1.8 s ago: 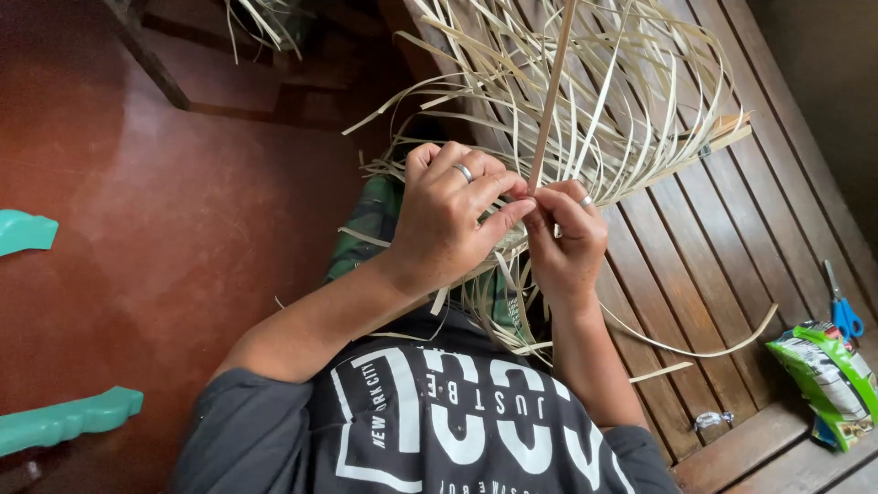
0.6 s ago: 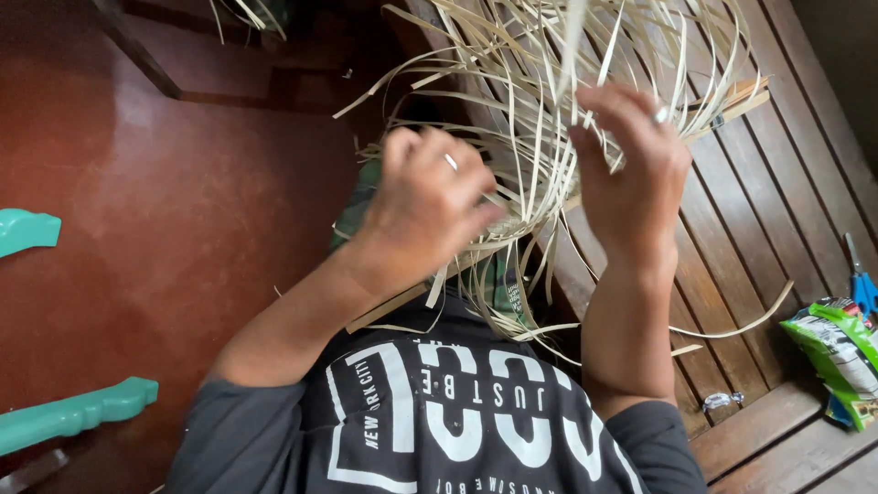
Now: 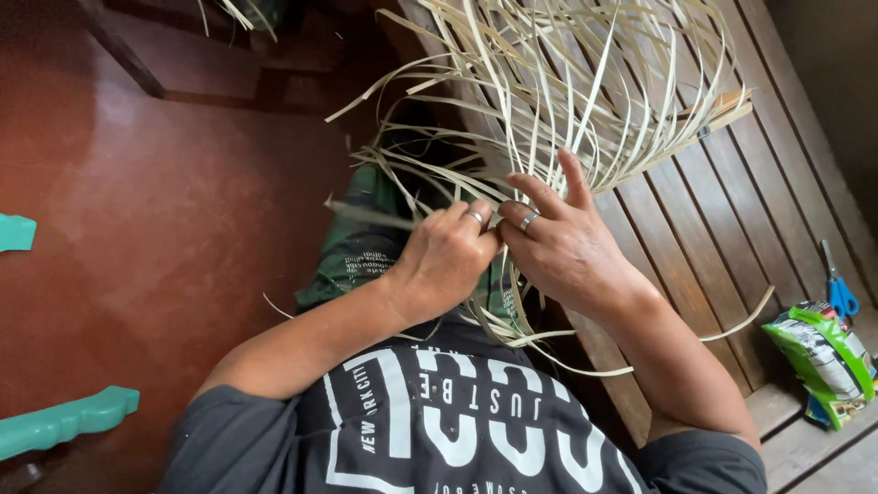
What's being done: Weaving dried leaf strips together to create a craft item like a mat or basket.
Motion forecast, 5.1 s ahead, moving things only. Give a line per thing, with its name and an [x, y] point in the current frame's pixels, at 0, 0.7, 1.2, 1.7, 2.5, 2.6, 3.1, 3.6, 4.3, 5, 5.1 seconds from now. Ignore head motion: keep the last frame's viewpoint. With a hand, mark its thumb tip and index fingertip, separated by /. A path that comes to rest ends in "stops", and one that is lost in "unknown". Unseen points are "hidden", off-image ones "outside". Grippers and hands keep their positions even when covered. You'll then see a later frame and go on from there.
dried leaf strip weaving on a wooden clamp: [562, 185] [566, 188] [560, 200] [555, 205] [540, 198] [548, 199] [553, 206] [556, 206] stops
left hand: [474, 239]/[476, 246] [489, 242]/[478, 261] [480, 229]/[466, 236] [480, 248]/[487, 264] [419, 163]/[429, 160] [496, 243]/[485, 212] [495, 247]/[472, 254] [493, 242]/[476, 249] [494, 249]/[480, 254] [483, 228]/[480, 237] [493, 240]/[483, 241]
right hand: [512, 226]/[512, 237] [658, 20]/[662, 29] [679, 124]/[674, 136] [513, 251]/[508, 249] [497, 240]/[502, 225] [515, 237]/[525, 221] [516, 250]/[490, 262] [517, 271]/[518, 255] [521, 242]/[528, 241] [515, 272]/[523, 270] [504, 286]/[507, 281]

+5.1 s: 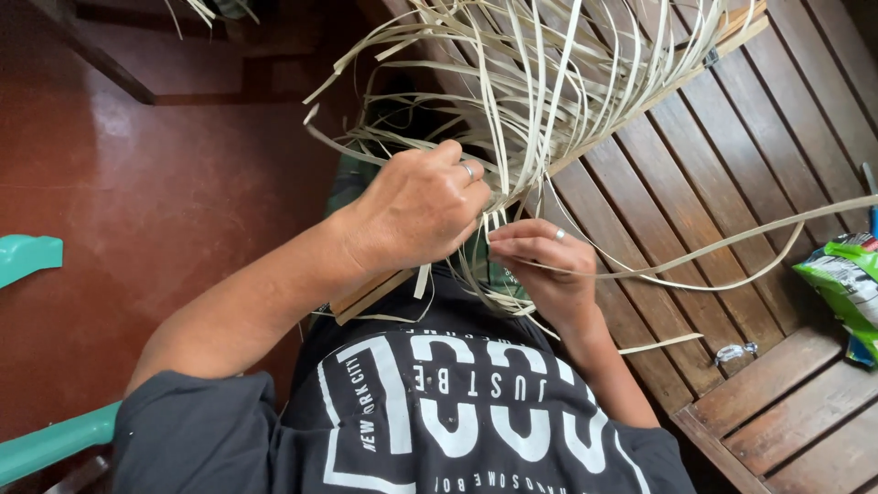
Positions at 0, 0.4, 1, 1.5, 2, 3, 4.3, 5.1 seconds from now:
left hand: [473, 207]/[462, 209] [480, 211]/[476, 209] [494, 219]/[487, 221] [485, 215]/[473, 221] [485, 213]/[474, 217] [486, 203]/[473, 202] [490, 207]/[475, 211] [488, 205]/[493, 209]
right hand: [489, 253]/[491, 248] [545, 249]/[544, 250] [510, 224]/[505, 232] [614, 216]/[612, 208] [513, 184]/[525, 189] [482, 240]/[486, 233] [495, 262]/[503, 256] [512, 210]/[507, 212]

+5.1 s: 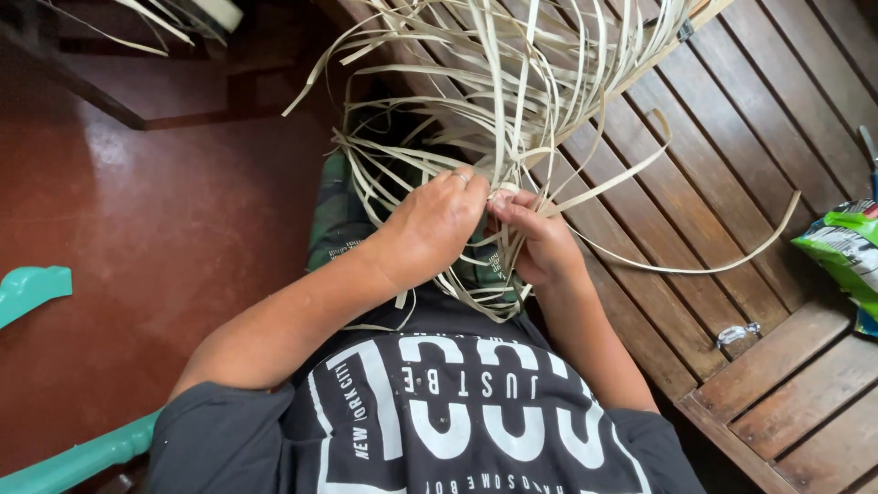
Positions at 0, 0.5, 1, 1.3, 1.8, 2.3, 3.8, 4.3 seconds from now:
left hand: [467, 203]/[472, 207] [474, 191]/[479, 199] [475, 192]/[466, 203] [471, 187]/[470, 198] [494, 142]/[489, 161] [443, 104]/[430, 127] [464, 199]/[449, 203] [495, 238]/[484, 249]
right hand: [491, 206]/[488, 209] [492, 198]/[506, 192] [508, 248]/[519, 240] [546, 342]/[568, 314] [504, 276]/[464, 247] [499, 205]/[494, 188] [498, 171]/[544, 78] [480, 186]/[481, 179]

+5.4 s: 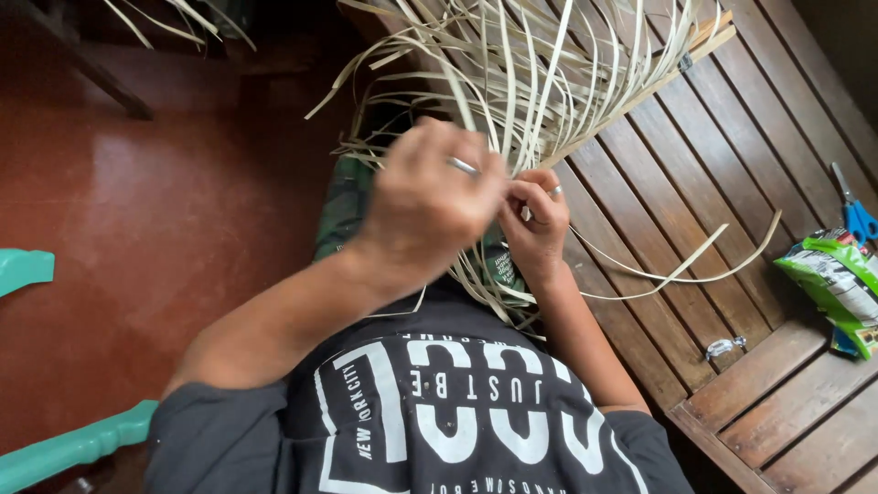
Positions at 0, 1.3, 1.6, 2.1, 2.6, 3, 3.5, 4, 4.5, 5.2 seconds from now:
dried leaf strip weaving on a wooden clamp: [535, 158] [490, 156] [514, 158] [527, 164] [532, 161] [528, 160] [527, 161] [524, 157] [527, 161] [533, 162]
left hand: [477, 144]/[489, 150] [109, 57]/[115, 67] [461, 174]/[451, 157] [478, 192]/[457, 202] [484, 195]/[468, 206] [485, 197]/[475, 204] [486, 194]/[466, 209] [478, 196]/[456, 208] [465, 180]/[468, 190] [488, 204]/[484, 208]
right hand: [497, 195]/[502, 192] [483, 190]/[484, 188] [485, 188]/[486, 184] [506, 207]/[489, 215] [508, 199]/[500, 206] [503, 220]/[509, 207] [529, 192]/[542, 199] [578, 217]/[585, 236] [481, 231]/[487, 236] [558, 213]/[559, 221]

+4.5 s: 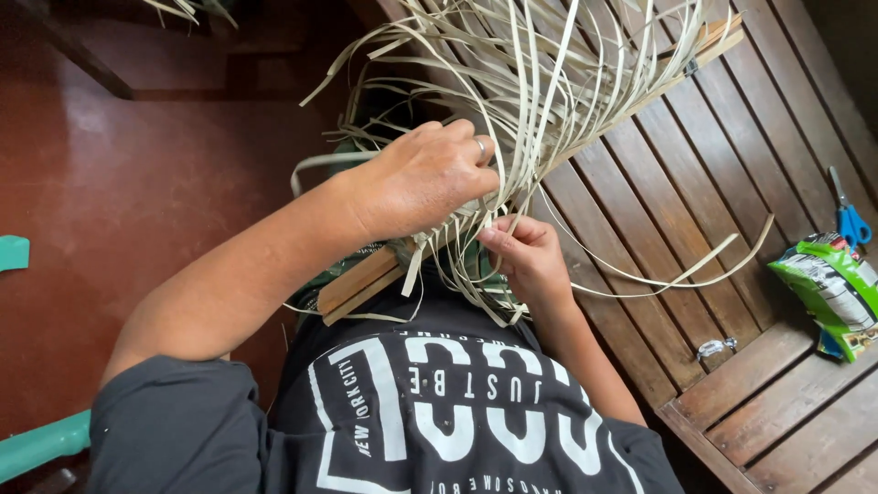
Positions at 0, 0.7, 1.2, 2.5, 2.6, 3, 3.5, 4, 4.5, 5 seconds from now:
left hand: [467, 181]/[471, 192] [490, 206]/[486, 210] [487, 207]/[478, 212] [494, 201]/[487, 202] [498, 197]/[492, 200] [486, 195]/[484, 207] [496, 196]/[484, 203] [497, 205]/[492, 198] [523, 198]/[514, 201] [504, 190]/[494, 197]
right hand: [481, 232]/[487, 236] [562, 217]/[563, 224] [513, 189]/[530, 189] [592, 204]/[595, 205] [564, 189]/[576, 189] [533, 195]/[550, 197] [535, 209]/[551, 202] [515, 198]/[509, 195] [514, 196]/[529, 184] [515, 237]/[526, 228]

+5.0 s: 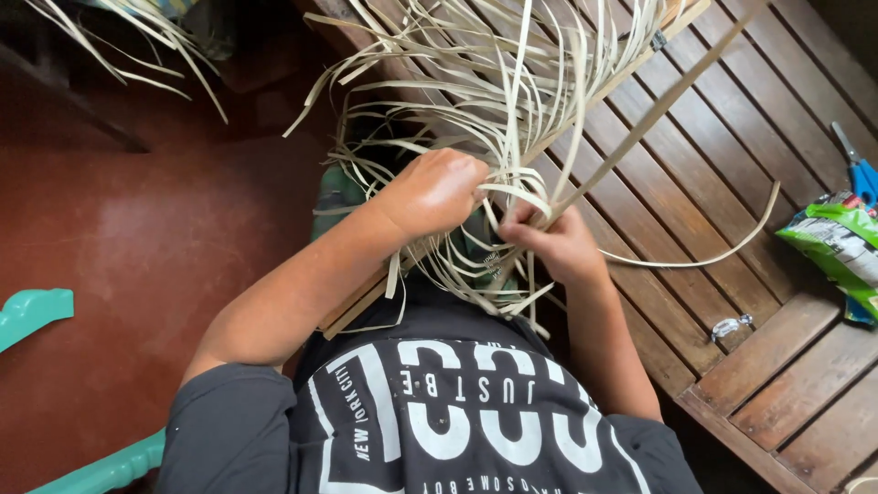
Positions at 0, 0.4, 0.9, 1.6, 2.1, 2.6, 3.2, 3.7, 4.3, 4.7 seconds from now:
dried leaf strip weaving on a wooden clamp: [510, 159] [510, 160] [507, 159] [498, 159] [489, 165] [496, 172] [493, 170] [468, 182] [486, 164] [475, 172]
left hand: [478, 190]/[470, 198] [459, 183]/[467, 193] [467, 11]/[452, 42] [429, 197]/[424, 203] [295, 183]/[312, 154] [461, 206]/[445, 208] [447, 217]/[465, 217] [302, 92]/[312, 137] [462, 212]/[456, 211] [323, 144]/[327, 135]
right hand: [491, 234]/[501, 224] [525, 328]/[508, 306] [512, 269]/[501, 277] [471, 202]/[496, 120] [469, 202]/[472, 128] [481, 194]/[474, 185] [483, 195]/[482, 188] [466, 200]/[471, 194] stops

